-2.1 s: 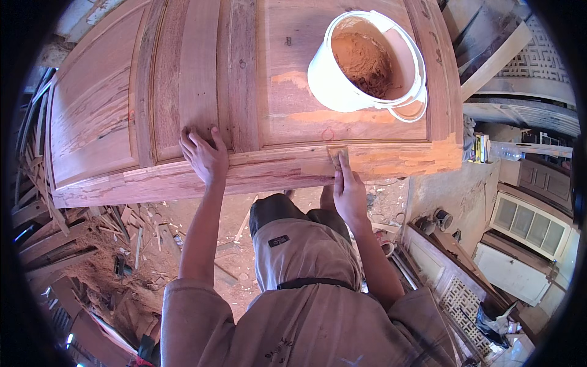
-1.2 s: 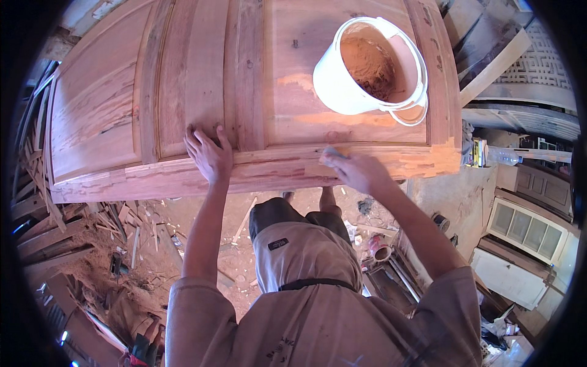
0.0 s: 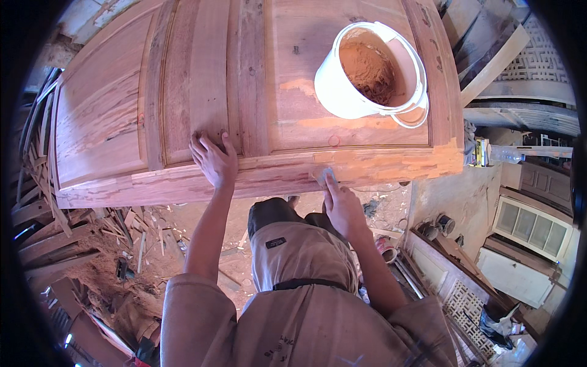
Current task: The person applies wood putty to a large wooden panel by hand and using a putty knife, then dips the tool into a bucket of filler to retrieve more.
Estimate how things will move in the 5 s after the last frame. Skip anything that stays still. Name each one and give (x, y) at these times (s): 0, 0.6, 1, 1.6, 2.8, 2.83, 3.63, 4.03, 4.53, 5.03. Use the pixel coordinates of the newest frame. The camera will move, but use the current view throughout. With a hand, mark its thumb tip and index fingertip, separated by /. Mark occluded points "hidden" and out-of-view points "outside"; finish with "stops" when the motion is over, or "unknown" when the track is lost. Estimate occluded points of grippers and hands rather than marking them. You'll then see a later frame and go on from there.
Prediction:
metal putty knife with dark handle: (327, 179) (354, 167) (329, 169) (322, 160) (317, 162) (319, 163) (329, 170) (320, 167) (375, 178) (344, 163)
right hand: (327, 189)/(330, 166) (352, 177)/(350, 163) (322, 180)/(328, 159) (323, 174)/(315, 161) (319, 177)/(313, 163) (321, 177)/(315, 163) (321, 182)/(327, 160) (321, 183)/(317, 165) (372, 186)/(372, 171) (338, 174)/(345, 155)

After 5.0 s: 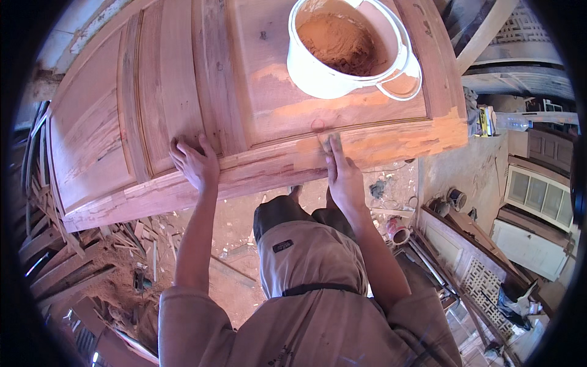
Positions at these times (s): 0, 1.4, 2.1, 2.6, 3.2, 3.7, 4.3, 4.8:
metal putty knife with dark handle: (332, 148) (367, 179) (353, 193) (333, 188) (371, 176) (332, 182) (344, 182) (326, 178)
right hand: (328, 161)/(333, 138) (365, 186)/(366, 169) (346, 204)/(353, 183) (333, 203)/(338, 181) (368, 185)/(364, 167) (327, 198)/(328, 174) (340, 197)/(342, 173) (331, 197)/(321, 176)

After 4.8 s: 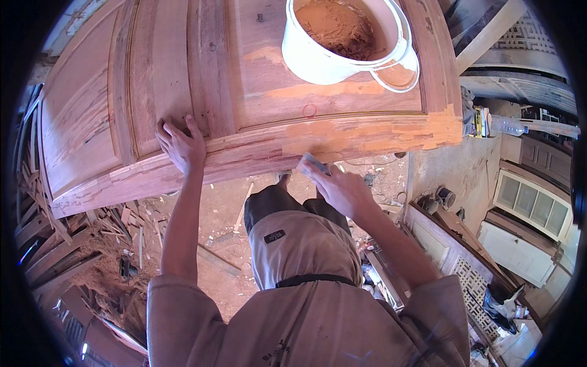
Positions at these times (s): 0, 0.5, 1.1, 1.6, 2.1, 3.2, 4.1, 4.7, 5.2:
metal putty knife with dark handle: (316, 165) (371, 165) (353, 169) (360, 168) (386, 153) (341, 197) (303, 170) (293, 179) (292, 165)
left hand: (189, 115)/(169, 119) (189, 115)/(165, 118) (187, 116)/(167, 120) (186, 116)/(167, 119) (185, 117)/(168, 120) (149, 123)/(138, 121) (136, 141)/(123, 135) stops
right hand: (320, 185)/(311, 163) (373, 173)/(370, 156) (349, 178)/(351, 155) (358, 179)/(359, 157) (388, 162)/(381, 150) (336, 198)/(338, 178) (300, 184)/(306, 162) (285, 189)/(293, 167) (295, 184)/(286, 164)

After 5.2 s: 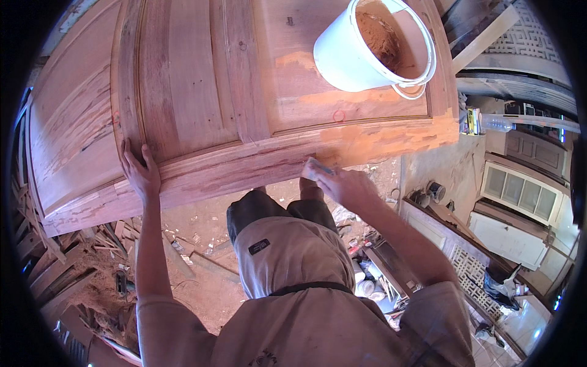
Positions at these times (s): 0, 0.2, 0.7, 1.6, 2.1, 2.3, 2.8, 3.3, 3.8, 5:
metal putty knife with dark handle: (319, 169) (349, 166) (329, 173) (306, 185) (294, 189) (288, 173) (354, 160) (319, 168) (321, 161) (333, 157)
right hand: (323, 187)/(314, 168) (354, 176)/(347, 160) (329, 187)/(330, 165) (302, 193)/(307, 170) (293, 200)/(296, 176) (289, 187)/(284, 167) (353, 169)/(351, 154) (315, 180)/(320, 158) (322, 171)/(315, 153) (333, 169)/(337, 145)

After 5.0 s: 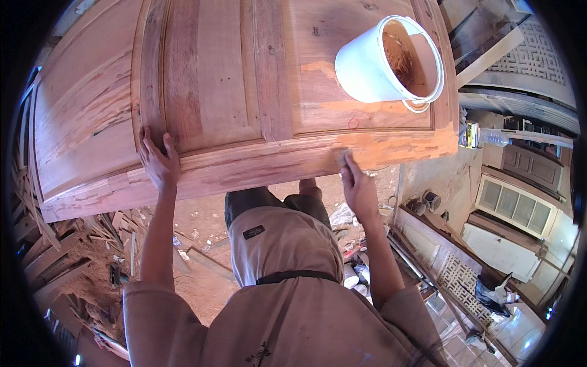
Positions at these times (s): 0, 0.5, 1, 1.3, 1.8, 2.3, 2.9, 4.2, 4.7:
metal putty knife with dark handle: (345, 161) (355, 157) (348, 161) (342, 151) (376, 154) (358, 158) (371, 152) (321, 196) (364, 190)
right hand: (344, 171)/(349, 150) (353, 166)/(357, 147) (350, 171)/(350, 150) (344, 163)/(337, 146) (376, 160)/(374, 145) (357, 165)/(360, 149) (373, 158)/(369, 144) (321, 197)/(321, 198) (368, 188)/(365, 197)

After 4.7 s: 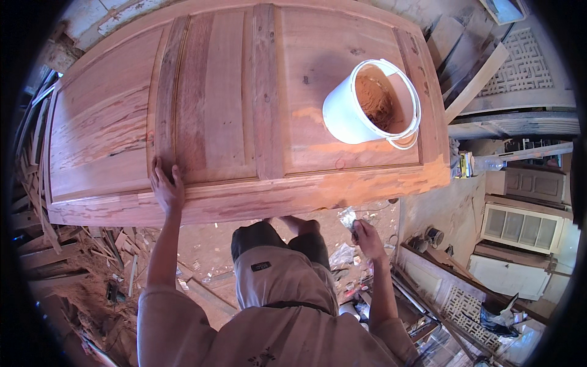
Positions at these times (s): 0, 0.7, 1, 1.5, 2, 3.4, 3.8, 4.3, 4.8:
metal putty knife with dark handle: (351, 226) (331, 206) (412, 125) (374, 93) (377, 92) (380, 97) (374, 100) (400, 109) (402, 127)
right hand: (355, 224)/(353, 233) (334, 203)/(334, 207) (417, 142)/(416, 124) (380, 97)/(375, 90) (383, 97)/(381, 94) (384, 103)/(382, 96) (378, 101)/(376, 102) (397, 127)/(404, 122) (410, 130)/(399, 120)

